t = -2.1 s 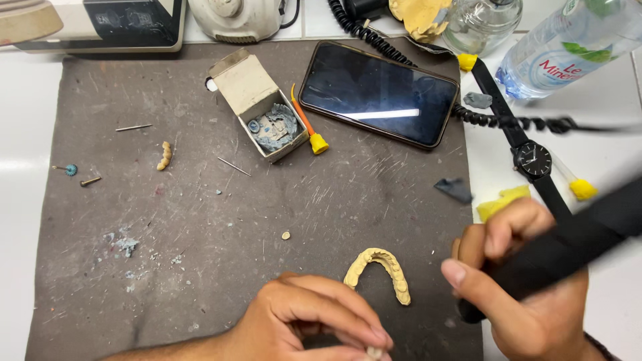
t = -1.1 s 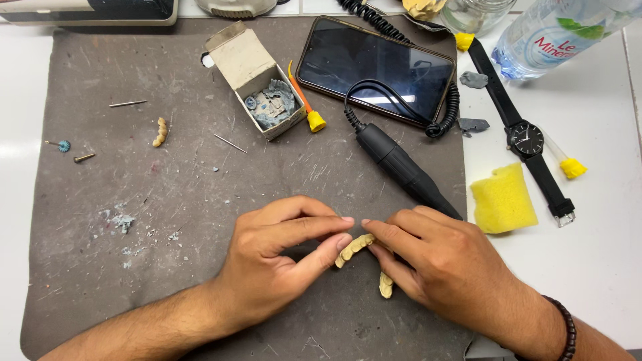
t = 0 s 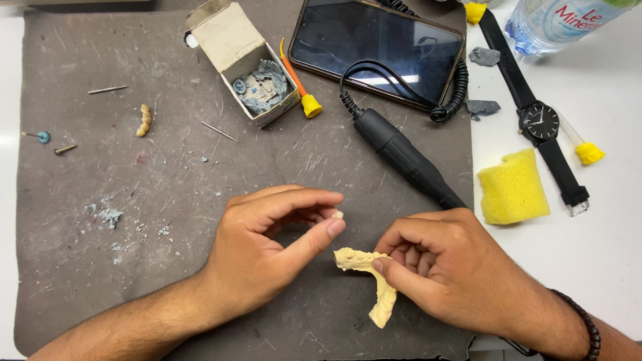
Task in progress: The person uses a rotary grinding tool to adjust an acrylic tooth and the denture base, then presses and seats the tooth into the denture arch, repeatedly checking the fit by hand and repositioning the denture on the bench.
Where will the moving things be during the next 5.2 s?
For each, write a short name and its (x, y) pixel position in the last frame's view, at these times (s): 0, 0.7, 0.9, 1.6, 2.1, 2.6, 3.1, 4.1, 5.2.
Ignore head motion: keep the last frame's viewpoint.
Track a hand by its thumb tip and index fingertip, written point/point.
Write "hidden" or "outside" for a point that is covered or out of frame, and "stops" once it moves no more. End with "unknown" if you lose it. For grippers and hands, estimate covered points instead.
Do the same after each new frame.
yellow dental arch model: (373, 276) (358, 269) (354, 265) (336, 237) (341, 220) (339, 192) (353, 204) (357, 191) (364, 191)
small off-white acrylic tooth: (337, 216) hidden hidden hidden hidden (333, 182) (345, 193) hidden (354, 185)
left hand: (338, 229)/(339, 208) (337, 257)/(339, 240) (332, 256)/(333, 237) (326, 241)/(325, 216) (322, 215)/(320, 194) (318, 199)/(325, 156) (331, 210)/(339, 166) (354, 222)/(348, 164) (341, 177)/(351, 144)
right hand: (378, 266)/(382, 265) (357, 257)/(363, 247) (352, 253)/(358, 243) (339, 232)/(347, 218) (342, 211)/(351, 196) (352, 183)/(363, 165) (350, 197)/(356, 169) (362, 213)/(370, 180) (398, 203)/(362, 163)

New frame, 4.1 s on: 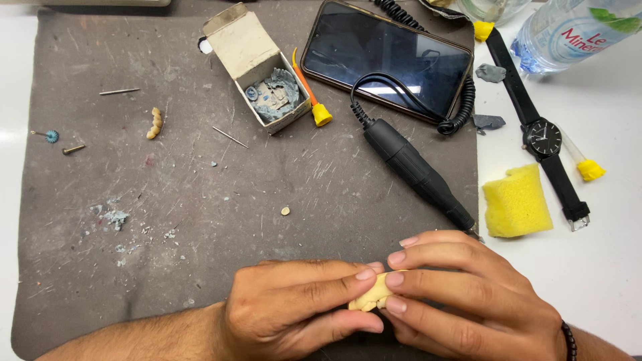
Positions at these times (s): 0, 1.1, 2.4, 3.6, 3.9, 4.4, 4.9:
yellow dental arch model: (375, 293) (382, 285) (378, 240) (379, 246) (383, 250) (389, 253) (392, 250)
left hand: (372, 329)/(368, 272) (360, 282)/(371, 250) (359, 262)/(360, 226) (365, 267)/(370, 232) (369, 275)/(373, 235) (369, 270)/(372, 242) (376, 264)/(378, 241)
right hand: (380, 320)/(392, 299) (417, 305)/(378, 245) (366, 278)/(400, 227) (368, 288)/(401, 233) (374, 290)/(411, 234) (378, 294)/(413, 235) (380, 289)/(415, 237)

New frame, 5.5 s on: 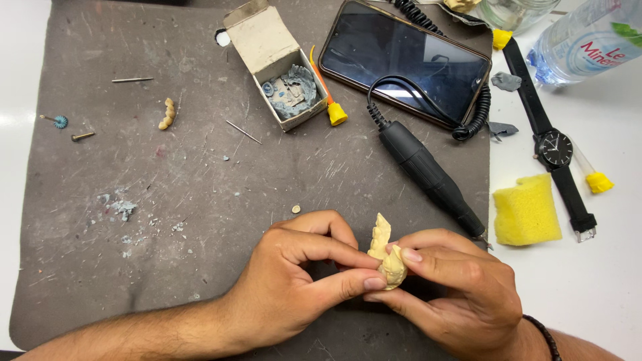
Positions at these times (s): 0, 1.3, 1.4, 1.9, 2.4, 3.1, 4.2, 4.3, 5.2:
yellow dental arch model: (387, 258) (390, 264) (388, 265) (391, 274) (390, 285) (396, 284) (390, 307) (390, 310) (396, 302)
small off-white acrylic tooth: hidden hidden hidden hidden hidden (412, 276) (410, 314) (410, 316) (408, 304)
left hand: (374, 282)/(376, 270) (377, 289)/(378, 278) (375, 290)/(377, 278) (376, 289)/(388, 277) (379, 299)/(386, 289) (369, 295)/(381, 268) (365, 308)/(383, 297) (368, 318)/(384, 299) (379, 327)/(389, 291)
right hand: (369, 296)/(407, 249) (373, 303)/(409, 256) (372, 302)/(408, 258) (379, 320)/(417, 258) (381, 329)/(410, 269) (405, 302)/(439, 252) (394, 320)/(424, 295) (392, 324)/(420, 299) (396, 317)/(426, 288)

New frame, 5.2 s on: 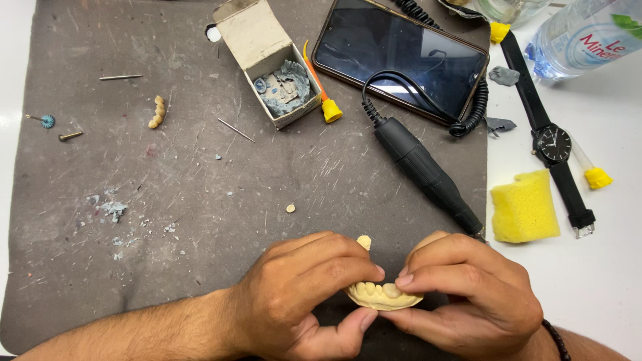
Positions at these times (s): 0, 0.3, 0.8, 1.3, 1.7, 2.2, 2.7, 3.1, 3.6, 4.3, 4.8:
yellow dental arch model: (379, 288) (381, 284) (386, 289) (386, 292) (392, 288) (390, 290) (385, 268) (385, 308) (385, 331) stops
left hand: (363, 313)/(371, 276) (371, 313)/(398, 291) (372, 315)/(385, 285) (376, 320)/(381, 292) (374, 316)/(388, 281) (376, 316)/(385, 282) (375, 307)/(383, 295) (371, 339)/(374, 333) (383, 350)/(359, 328) (383, 311)/(391, 288) (383, 325)/(382, 295)
right hand: (380, 303)/(409, 273) (385, 300)/(419, 272) (386, 305)/(416, 275) (384, 311)/(414, 283) (389, 306)/(427, 279) (384, 302)/(421, 277) (397, 289)/(420, 261) (420, 307)/(430, 303) (399, 334)/(408, 327) (417, 339)/(434, 322) (410, 331)/(431, 315)

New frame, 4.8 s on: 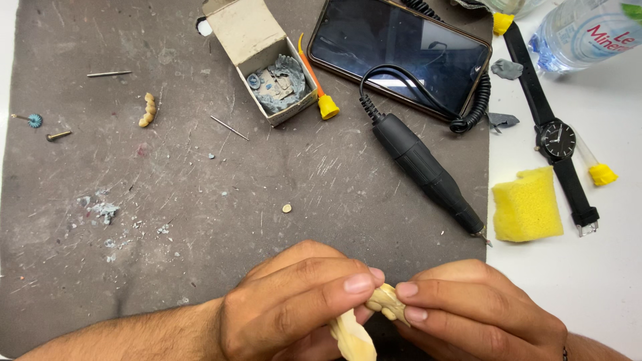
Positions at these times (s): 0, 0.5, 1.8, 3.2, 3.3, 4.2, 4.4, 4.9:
yellow dental arch model: (367, 315) (360, 317) (408, 305) (379, 333) stops
left hand: (365, 313)/(361, 280) (368, 316)/(355, 285) (364, 299)/(367, 256) (321, 358)/(371, 296) outside/(374, 297) (367, 360)/(374, 289) stops
right hand: (396, 320)/(415, 302) (396, 320)/(410, 310) (381, 324)/(409, 284) (397, 329)/(381, 298) (395, 330)/(379, 301) (394, 321)/(378, 295) stops

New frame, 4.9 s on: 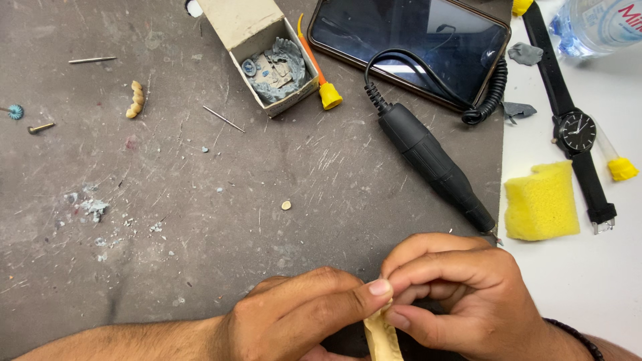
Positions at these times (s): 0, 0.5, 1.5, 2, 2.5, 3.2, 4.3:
yellow dental arch model: (381, 331) (382, 329) (382, 321) (380, 325) (382, 324) (360, 271) (375, 264)
left hand: (373, 360)/(377, 287) (365, 359)/(376, 289) outside/(371, 276) (366, 360)/(372, 278) (377, 350)/(377, 275) (355, 299)/(397, 239) (370, 288)/(373, 224)
right hand: (397, 316)/(383, 289) (401, 313)/(384, 290) (403, 302)/(384, 290) (398, 311)/(380, 293) (396, 308)/(377, 285) (422, 271)/(399, 233) (389, 289)/(409, 256)

